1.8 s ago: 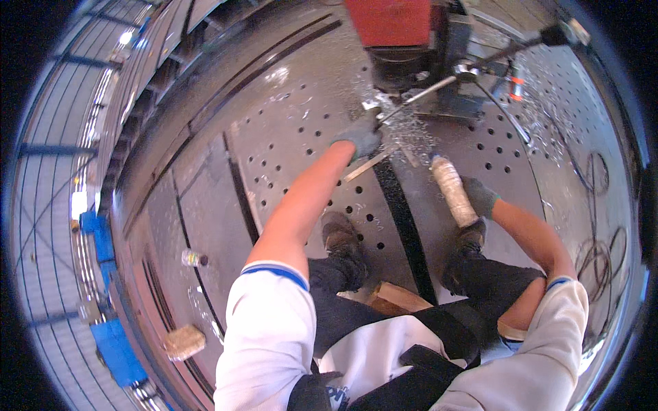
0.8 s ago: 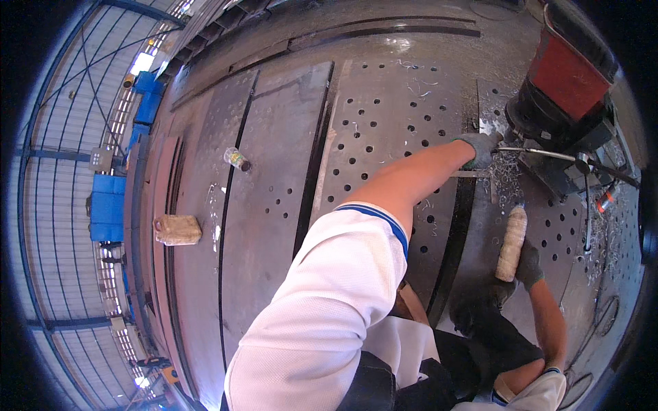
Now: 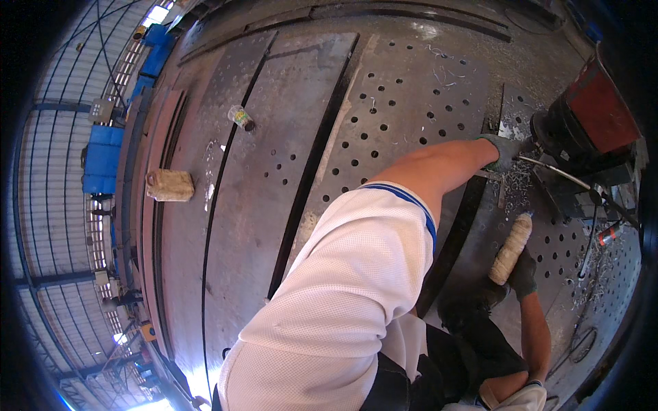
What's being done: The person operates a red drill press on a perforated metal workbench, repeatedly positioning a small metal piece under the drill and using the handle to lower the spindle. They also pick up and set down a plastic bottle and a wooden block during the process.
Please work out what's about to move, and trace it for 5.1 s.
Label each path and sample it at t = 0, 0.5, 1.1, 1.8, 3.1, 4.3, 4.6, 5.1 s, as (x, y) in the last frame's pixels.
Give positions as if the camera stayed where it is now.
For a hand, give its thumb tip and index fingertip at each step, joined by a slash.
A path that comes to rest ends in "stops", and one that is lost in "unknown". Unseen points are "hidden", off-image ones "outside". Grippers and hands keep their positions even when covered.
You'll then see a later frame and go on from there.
three-spoke drill press feed handle: (597, 192) (596, 192) (595, 190) (596, 192) (595, 192) (590, 188) (591, 189) (585, 179)
right hand: (508, 255)/(512, 244) (506, 258)/(512, 245) (502, 256)/(510, 242) (509, 254)/(509, 246) (503, 256)/(512, 241) (507, 247)/(502, 242) (503, 251)/(502, 241) (499, 245)/(497, 240)

